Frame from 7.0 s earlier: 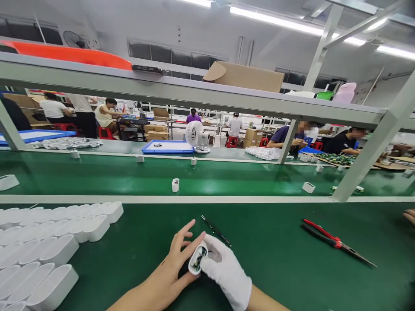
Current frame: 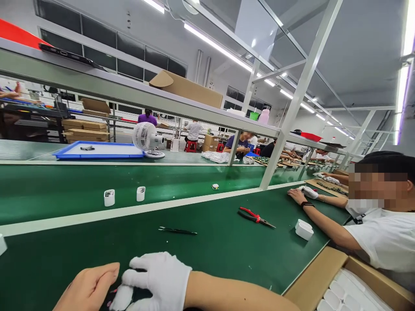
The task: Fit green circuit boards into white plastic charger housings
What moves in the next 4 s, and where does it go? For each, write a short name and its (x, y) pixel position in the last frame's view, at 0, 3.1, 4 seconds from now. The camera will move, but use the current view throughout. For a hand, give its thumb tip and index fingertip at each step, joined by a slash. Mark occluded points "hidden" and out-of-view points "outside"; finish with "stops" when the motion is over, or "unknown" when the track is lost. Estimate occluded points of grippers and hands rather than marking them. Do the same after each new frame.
green circuit board with white pad: (121, 298) outside (135, 267)
right hand: outside/(125, 285) outside (131, 285)/(147, 255)

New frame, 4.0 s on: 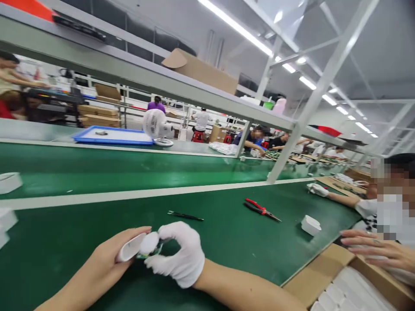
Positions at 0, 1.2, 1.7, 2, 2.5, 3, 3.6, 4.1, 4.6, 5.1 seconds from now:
white plastic charger housing: (131, 248) (140, 244) (138, 247) (136, 248) (137, 247) (134, 253) (133, 248) (137, 252) (139, 262) (142, 263)
green circuit board with white pad: (150, 245) (151, 247) (146, 247) (146, 248) (148, 244) (146, 251) (147, 246) (150, 248) (150, 260) (149, 262)
left hand: (135, 248)/(149, 230) (133, 245)/(150, 226) (135, 247)/(151, 226) (133, 247)/(151, 228) (139, 249)/(150, 229) (143, 255)/(150, 233) (143, 251)/(148, 232) (148, 257)/(151, 235) (152, 267)/(155, 243) (155, 264)/(160, 245)
right hand: (147, 260)/(160, 236) (148, 266)/(151, 253) (151, 260)/(146, 247) (146, 264)/(146, 256) (137, 266)/(148, 248) (134, 272)/(142, 256) (144, 270)/(148, 246) (150, 270)/(150, 227) (143, 282)/(140, 258) (147, 271)/(144, 260)

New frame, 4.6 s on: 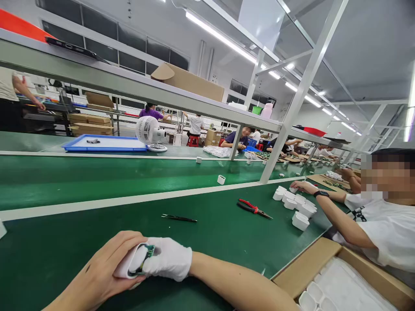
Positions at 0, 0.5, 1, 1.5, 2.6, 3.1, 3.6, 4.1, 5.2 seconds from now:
white plastic charger housing: (130, 262) (128, 257) (105, 263) (50, 252) (44, 253) (57, 242) (62, 236) (59, 237) (75, 254)
green circuit board with white pad: (141, 259) (140, 262) (147, 252) (126, 246) (126, 253) stops
black tweezers: (180, 218) (180, 218) (180, 218) (174, 220) (142, 235) (139, 239) (136, 237) (135, 241) (130, 244)
left hand: (144, 267)/(146, 243) (146, 264)/(151, 245) (145, 261)/(156, 236) (133, 248)/(146, 231) (141, 256)/(138, 246) (136, 261)/(138, 252) (139, 261)/(139, 253) (136, 263)/(139, 254) (133, 264)/(139, 253)
right hand: (134, 278)/(132, 259) (138, 268)/(136, 261) (135, 260)/(139, 256) (177, 221)/(176, 220) (166, 226)/(149, 231) (168, 228)/(152, 238) (165, 232)/(145, 235) (162, 235)/(143, 241) (161, 236)/(140, 241)

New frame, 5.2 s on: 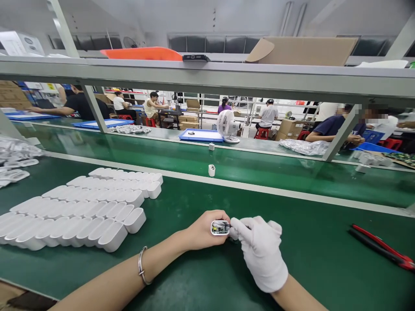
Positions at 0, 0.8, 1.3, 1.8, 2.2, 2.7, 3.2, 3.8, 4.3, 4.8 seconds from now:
white plastic charger housing: (220, 227) (215, 235) (215, 233) (207, 223) (239, 176) (244, 175) stops
green circuit board with white pad: (220, 227) (220, 229) (219, 230) (218, 215) hidden hidden hidden hidden hidden hidden
white plastic charger housing: hidden hidden hidden (153, 191) (153, 191) (160, 189) (204, 203) (216, 205) (219, 218) (221, 222)
green circuit board with white pad: (233, 233) (233, 233) (233, 233) (233, 233) (233, 233) (230, 232) (236, 226) (256, 211) (234, 225) (229, 223)
black tweezers: (234, 226) (235, 226) (233, 226) (288, 224) stops
left hand: (224, 238)/(228, 231) (224, 239)/(228, 233) (222, 239)/(227, 233) (219, 229)/(224, 198) (178, 192)/(181, 177) (177, 189)/(177, 195) (213, 208)/(204, 190) (221, 214)/(219, 193) (220, 224)/(225, 204) (218, 222)/(229, 208)
right hand: (249, 227)/(232, 222) (249, 227)/(232, 222) (249, 228)/(233, 224) (242, 222)/(238, 205) (242, 178)/(243, 178) (235, 224)/(233, 215) (238, 234)/(239, 232) (259, 218)/(254, 214) (239, 232)/(235, 227) (232, 229)/(226, 225)

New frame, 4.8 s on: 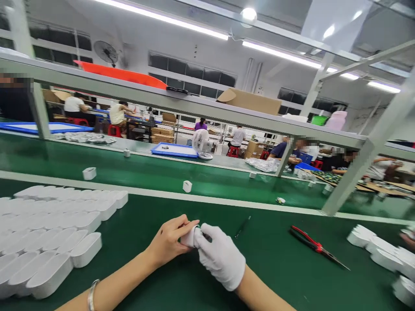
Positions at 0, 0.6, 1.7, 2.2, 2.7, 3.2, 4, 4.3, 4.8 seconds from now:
white plastic charger housing: (190, 237) (192, 241) (196, 240) (195, 239) (196, 241) (193, 237) (190, 234) (183, 230) hidden
green circuit board with white pad: (198, 237) (197, 242) (196, 239) (195, 237) (195, 240) (194, 237) (191, 232) (183, 227) hidden
black tweezers: (243, 226) (243, 226) hidden (230, 219) (221, 216) (207, 233) (230, 232) stops
left hand: (187, 237)/(198, 221) (189, 239)/(199, 226) (194, 249)/(200, 225) (198, 247)/(201, 230) (196, 245)/(205, 233) (189, 248)/(203, 232) (190, 248)/(195, 229) (156, 206)/(147, 189) (138, 206)/(130, 191)
right hand: (200, 242)/(195, 239) (207, 254)/(198, 229) (235, 219)/(242, 223) (227, 210)/(227, 213) (221, 219)/(218, 216) (216, 237)/(208, 240) (217, 228)/(216, 216) (199, 226)/(191, 222) (182, 211)/(179, 207)

